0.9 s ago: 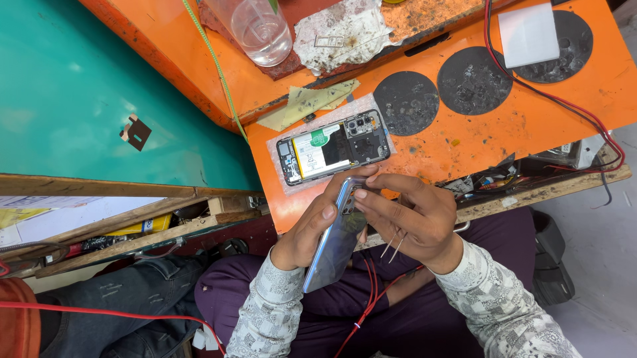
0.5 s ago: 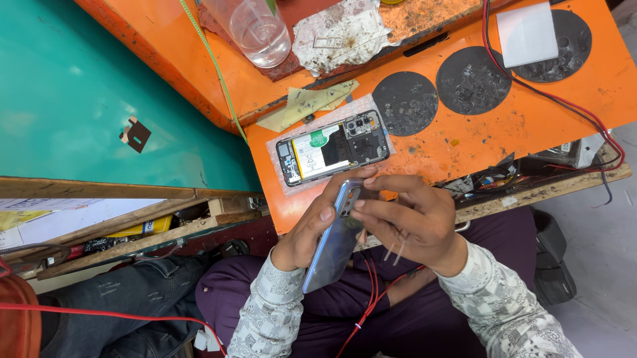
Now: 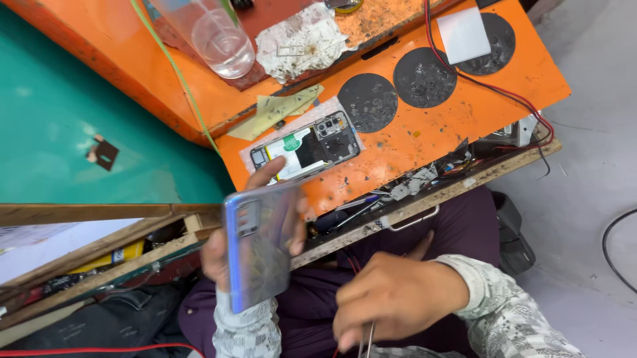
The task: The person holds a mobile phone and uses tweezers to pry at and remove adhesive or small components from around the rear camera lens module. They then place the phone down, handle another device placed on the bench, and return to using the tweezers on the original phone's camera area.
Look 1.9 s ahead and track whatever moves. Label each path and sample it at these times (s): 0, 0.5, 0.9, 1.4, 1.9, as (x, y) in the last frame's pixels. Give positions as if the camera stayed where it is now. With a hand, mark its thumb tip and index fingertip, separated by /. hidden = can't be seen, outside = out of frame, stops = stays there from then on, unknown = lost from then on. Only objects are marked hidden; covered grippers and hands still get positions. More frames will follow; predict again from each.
iridescent blue phone back cover: (261, 246) (212, 263) (171, 264) (202, 256) (195, 237)
metal tweezers: (366, 338) (378, 106) (402, 91) stops
wooden tool drawer with metal handle: (410, 196) (410, 196) (396, 194) (392, 201) (407, 196)
left hand: (215, 236)/(283, 165) (151, 242)/(216, 187) (101, 269)/(155, 201) (139, 248)/(188, 192) (143, 237)/(196, 184)
right hand: (347, 347)/(343, 332) (369, 133)/(363, 114) (423, 176)/(448, 183) (419, 159)/(444, 164) (373, 299)/(386, 286)

